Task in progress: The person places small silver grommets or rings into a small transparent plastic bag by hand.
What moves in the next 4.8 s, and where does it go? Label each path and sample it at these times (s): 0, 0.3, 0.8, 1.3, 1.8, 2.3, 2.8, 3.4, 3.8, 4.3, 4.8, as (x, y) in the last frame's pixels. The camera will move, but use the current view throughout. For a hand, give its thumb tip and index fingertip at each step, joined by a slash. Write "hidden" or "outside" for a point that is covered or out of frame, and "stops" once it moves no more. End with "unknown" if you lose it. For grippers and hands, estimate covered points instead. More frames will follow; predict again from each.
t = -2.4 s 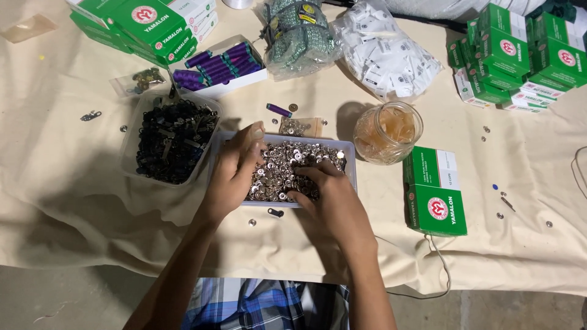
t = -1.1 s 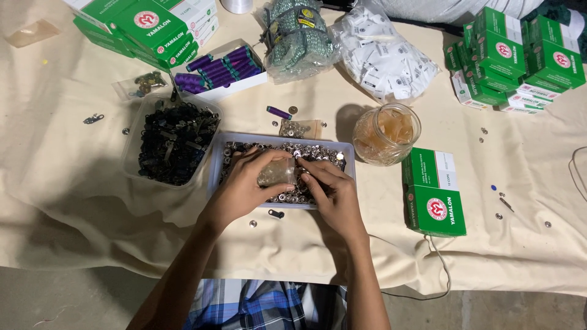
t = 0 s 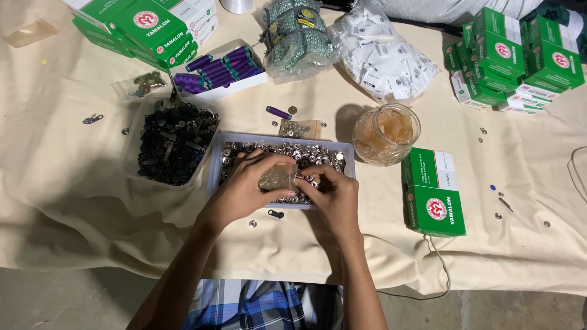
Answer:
small transparent plastic bag: (278, 177) (277, 176) (278, 175) (279, 176) (263, 150) (255, 153) (246, 144) (248, 146) (249, 145) (255, 151) (270, 158)
pinch of silver grommets: (301, 177) (300, 173) (300, 173) (299, 173) hidden hidden hidden hidden hidden hidden (306, 162)
left hand: (291, 196)/(296, 161) (292, 195)/(296, 161) (290, 194)/(293, 160) (290, 194)/(295, 162) (267, 155)/(274, 138) (267, 156)/(265, 132) (255, 145)/(266, 136) (265, 158)/(271, 135) (267, 155)/(262, 133) (263, 159)/(260, 128) (276, 171)/(279, 141)
right hand: (295, 184)/(303, 176) (298, 177)/(300, 172) (319, 177)/(303, 161) (300, 178)/(301, 161) (311, 170)/(308, 158) (295, 179)/(293, 168) (289, 183)/(286, 163) (282, 184)/(274, 168) (286, 183)/(278, 172) (281, 180)/(274, 172) (306, 166)/(307, 157)

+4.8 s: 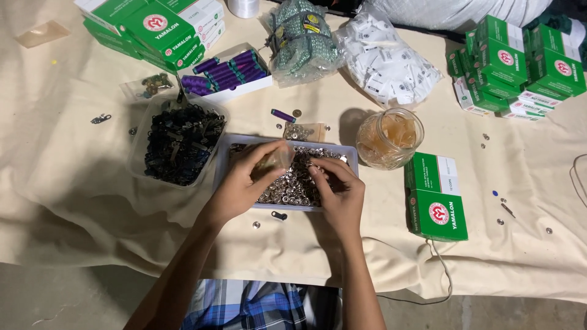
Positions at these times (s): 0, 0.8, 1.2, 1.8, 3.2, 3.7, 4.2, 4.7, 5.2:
small transparent plastic bag: (276, 159) (279, 174) (279, 174) (279, 174) (251, 150) (263, 155) (270, 165) (279, 172) (278, 173)
left hand: (282, 172)/(285, 142) (291, 190)/(295, 157) (293, 190)/(297, 156) (293, 188)/(296, 158) (239, 142)/(246, 121) (274, 159)/(268, 132) (286, 173)/(271, 142) (291, 183)/(296, 157) (292, 185)/(297, 160)
right hand: (311, 167)/(312, 159) (302, 175)/(307, 159) (306, 173)/(306, 163) (304, 175)/(303, 158) (288, 192)/(292, 165) (296, 188)/(288, 179) (305, 169)/(306, 160) (305, 174)/(302, 167) (304, 177)/(309, 159)

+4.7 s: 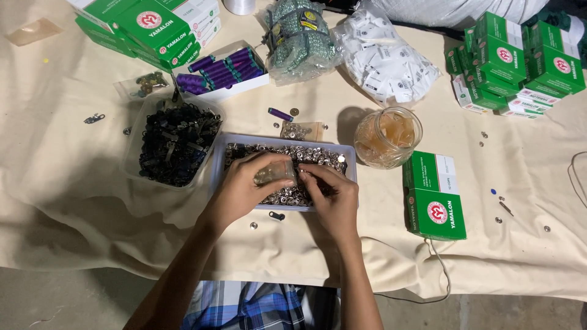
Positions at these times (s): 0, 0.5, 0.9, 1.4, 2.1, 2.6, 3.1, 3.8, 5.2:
small transparent plastic bag: (275, 172) (274, 174) (275, 174) (275, 174) (276, 175) (277, 176) (277, 175) (255, 157) (277, 177)
left hand: (287, 184)/(293, 157) (288, 186)/(294, 160) (288, 186)/(293, 160) (289, 185)/(294, 160) (289, 188)/(296, 163) (288, 189)/(294, 163) (289, 189)/(296, 163) (248, 145)/(256, 133) (290, 191)/(297, 160)
right hand: (301, 175)/(298, 168) (301, 178)/(305, 159) (301, 179)/(298, 169) (301, 179)/(296, 169) (297, 181)/(301, 174) (310, 176)/(303, 165) (303, 178)/(301, 168) (286, 183)/(293, 162) (302, 177)/(302, 168)

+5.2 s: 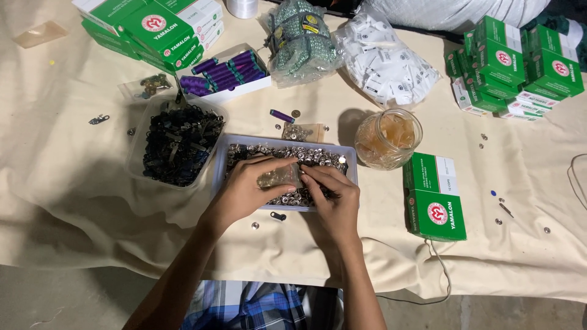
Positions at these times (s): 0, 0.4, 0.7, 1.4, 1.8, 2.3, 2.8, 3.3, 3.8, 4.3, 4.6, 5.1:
small transparent plastic bag: (279, 177) (281, 177) (279, 178) (259, 159) (256, 155) (272, 144) (287, 159) (282, 175) (282, 176) (283, 174) (282, 171) (274, 164)
left hand: (291, 191)/(298, 160) (292, 192)/(297, 163) (293, 192)/(296, 167) (271, 158)/(268, 141) (264, 150)/(261, 135) (276, 148)/(280, 124) (289, 170)/(297, 144) (295, 186)/(300, 152) (296, 190)/(301, 159) (295, 189)/(300, 157) (291, 184)/(297, 155) (288, 183)/(280, 141)
right hand: (304, 177)/(303, 169) (310, 181)/(301, 170) (302, 179)/(305, 172) (300, 196)/(294, 179) (303, 174)/(302, 161) (277, 177)/(272, 168) (309, 167)/(308, 159) (307, 172)/(303, 158) (304, 175)/(305, 170) (330, 163)/(324, 151) (305, 176)/(324, 154) (305, 195)/(308, 178)

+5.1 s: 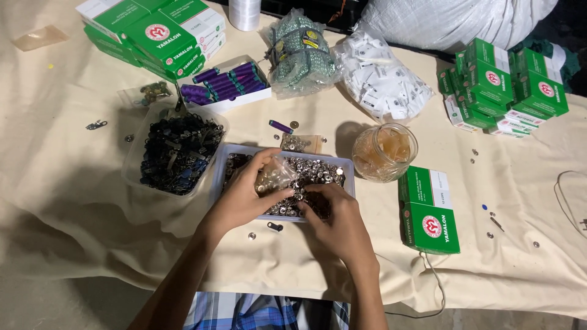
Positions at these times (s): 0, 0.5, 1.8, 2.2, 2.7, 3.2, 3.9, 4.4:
small transparent plastic bag: (273, 175) (258, 162) (298, 185) (295, 186) (294, 185) (265, 164) (287, 178) (289, 184)
left hand: (287, 194)/(280, 152) (258, 160)/(254, 141) (310, 193)/(306, 177) (309, 197)/(312, 164) (306, 196)/(312, 160) (283, 166)/(270, 144) (297, 189)/(296, 158) (299, 195)/(300, 169)
right hand: (304, 206)/(306, 190) (306, 199)/(301, 193) (315, 188)/(318, 182) (312, 187)/(311, 181) (311, 189)/(316, 183) (295, 191)/(299, 172) (308, 182)/(307, 176) (307, 185)/(304, 179)

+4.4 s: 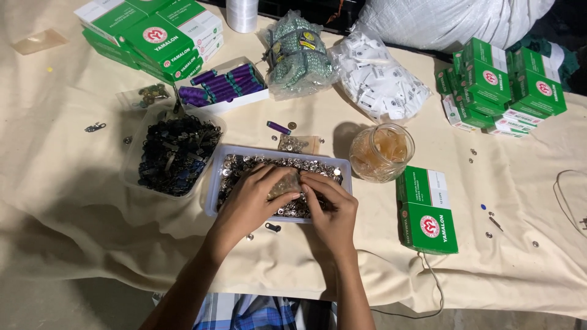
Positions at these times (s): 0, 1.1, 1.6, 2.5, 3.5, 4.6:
small transparent plastic bag: (285, 184) (278, 156) (297, 162) (289, 167) (297, 146) (289, 152)
pinch of silver grommets: hidden (305, 173) hidden hidden hidden (317, 153)
left hand: (296, 195)/(296, 170) (290, 165)/(288, 158) (287, 163)/(302, 152) (295, 175)/(298, 153) (308, 147)/(315, 143) (300, 168)/(307, 140)
right hand: (303, 186)/(300, 180) (306, 177)/(303, 169) (319, 165)/(320, 154) (320, 171)/(320, 148) (299, 169)/(305, 171) (318, 154)/(320, 149)

